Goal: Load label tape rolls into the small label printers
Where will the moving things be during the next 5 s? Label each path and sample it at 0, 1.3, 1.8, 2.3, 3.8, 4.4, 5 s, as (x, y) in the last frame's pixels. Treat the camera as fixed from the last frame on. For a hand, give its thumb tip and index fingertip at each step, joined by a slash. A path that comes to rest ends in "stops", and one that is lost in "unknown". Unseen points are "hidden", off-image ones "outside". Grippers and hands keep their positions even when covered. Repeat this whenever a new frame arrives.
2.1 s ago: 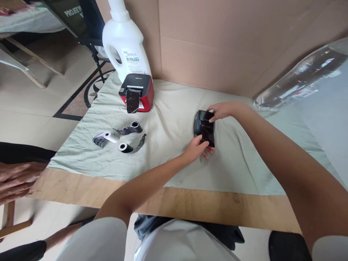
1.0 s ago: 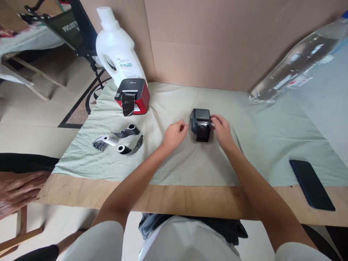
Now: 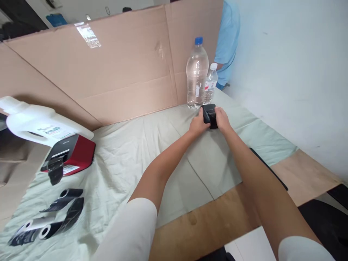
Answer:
red and black label printer: (71, 155) (71, 155) (72, 154) (101, 140) (142, 150) stops
right hand: (215, 106)/(212, 108) (209, 103)/(209, 98) (69, 170)/(84, 138) (92, 168)/(107, 127) (144, 166)/(154, 138) (145, 168)/(152, 140) (150, 167)/(153, 141)

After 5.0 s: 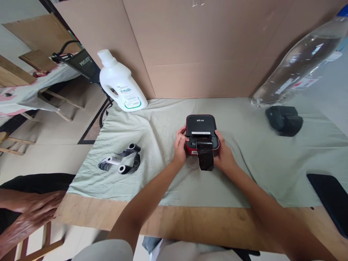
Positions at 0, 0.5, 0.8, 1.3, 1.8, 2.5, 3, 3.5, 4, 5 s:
red and black label printer: (202, 135) (201, 135) (200, 133) (199, 133) (198, 130) (193, 133) (194, 134) (198, 137) (201, 132) (201, 134)
thick white label roll with black tail: hidden hidden (198, 132) (200, 131) (154, 113) (130, 134) stops
black-wrapped label roll with white end: (124, 170) (124, 170) (124, 170) (124, 170) (124, 170) (124, 170) (122, 163) (175, 138) (200, 128) (199, 135)
left hand: (183, 136)/(189, 142) (186, 137)/(188, 141) (186, 137)/(188, 141) (187, 137)/(190, 141) (190, 136)/(192, 136) (187, 138)/(190, 139) (186, 138)/(190, 139) (188, 133)/(194, 132) (202, 154)/(203, 149) (199, 152)/(204, 151)
right hand: (205, 153)/(213, 130) (214, 148)/(216, 127) (209, 127)/(208, 116) (202, 133)/(200, 133) (146, 122)/(145, 112) (117, 139)/(112, 134) (125, 167)/(122, 162) (175, 141)/(174, 132) (200, 128)/(195, 127) unknown

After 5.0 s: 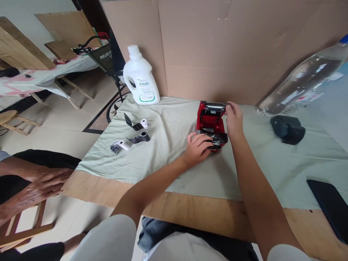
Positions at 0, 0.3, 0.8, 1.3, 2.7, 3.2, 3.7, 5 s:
red and black label printer: (211, 130) (211, 131) (211, 130) (212, 131) (159, 105) (147, 103) (148, 108) (148, 108)
thick white label roll with black tail: (144, 124) (144, 124) (144, 124) (144, 124) (144, 124) (144, 124) (144, 124) (129, 151)
left hand: (207, 146)/(212, 146) (208, 147)/(213, 147) (208, 145)/(208, 140) (197, 134)/(201, 130) (151, 102)/(153, 93) (139, 99)/(141, 93) (135, 110)/(131, 107) (127, 150)/(127, 150)

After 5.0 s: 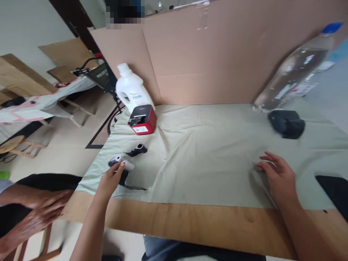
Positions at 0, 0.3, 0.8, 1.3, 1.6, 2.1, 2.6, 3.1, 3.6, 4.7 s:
small black label printer: (285, 123) (285, 123) (284, 122) (212, 134) (206, 137) stops
left hand: (125, 165)/(126, 165) (123, 168)/(119, 162) (175, 177)/(177, 169) (203, 200)/(210, 183) (203, 203)/(210, 186) (201, 202)/(209, 187) (193, 134)/(192, 129) (196, 137)/(195, 137) (196, 137)/(194, 138) (196, 129)/(199, 127)
right hand: (260, 161)/(264, 153) (284, 147)/(291, 143) (274, 127)/(296, 119) (208, 140)/(221, 130) (198, 143)/(214, 132) (204, 151)/(217, 135) (218, 131)/(219, 126) (214, 130)/(213, 125) (215, 129)/(212, 126) (213, 131)/(212, 125)

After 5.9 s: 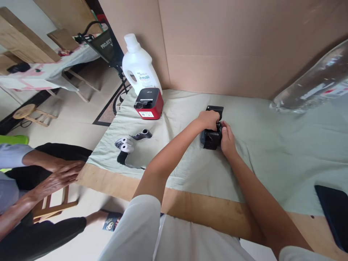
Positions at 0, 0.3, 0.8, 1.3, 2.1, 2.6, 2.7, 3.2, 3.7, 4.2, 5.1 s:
thick white label roll with black tail: (126, 148) (126, 148) (126, 148) (130, 151) (174, 173) (216, 128) (216, 122) (210, 122) (209, 126) (209, 126) hidden
thin label roll with black tail: (189, 126) (182, 125) (151, 145) stops
left hand: (214, 128)/(217, 124) (184, 130)/(184, 123) (144, 148)/(142, 138) (135, 155)/(131, 155) (172, 175)/(172, 168) (212, 151)/(207, 137) (213, 151)/(209, 139) (212, 154)/(208, 143) (212, 156)/(212, 151) (212, 160)/(215, 160) (210, 161)/(215, 159)
right hand: (224, 126)/(221, 121) (232, 127)/(226, 120) (232, 126)/(226, 123) (231, 127)/(225, 125) (183, 170)/(181, 159) (215, 131)/(211, 127) (217, 125)/(212, 121) (212, 125)/(206, 121) (214, 118)/(214, 118) (216, 118)/(212, 111) (210, 131)/(209, 126)

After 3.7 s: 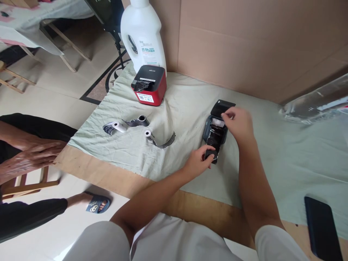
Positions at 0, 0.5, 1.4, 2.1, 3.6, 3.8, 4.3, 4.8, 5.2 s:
left hand: (214, 157)/(215, 151) (213, 161)/(216, 161) (212, 161)/(217, 160) (212, 161)/(217, 160) (212, 160)/(217, 161) (211, 161)/(217, 161) (212, 162)/(217, 162) (212, 159)/(217, 161) (204, 144)/(210, 127)
right hand: (223, 115)/(222, 115) (226, 116)/(223, 107) (216, 129)/(215, 123) (215, 131)/(216, 119) (219, 130)/(224, 119) (220, 127)/(225, 116) (212, 126)/(218, 112) (212, 128)/(219, 120) (221, 127)/(223, 118)

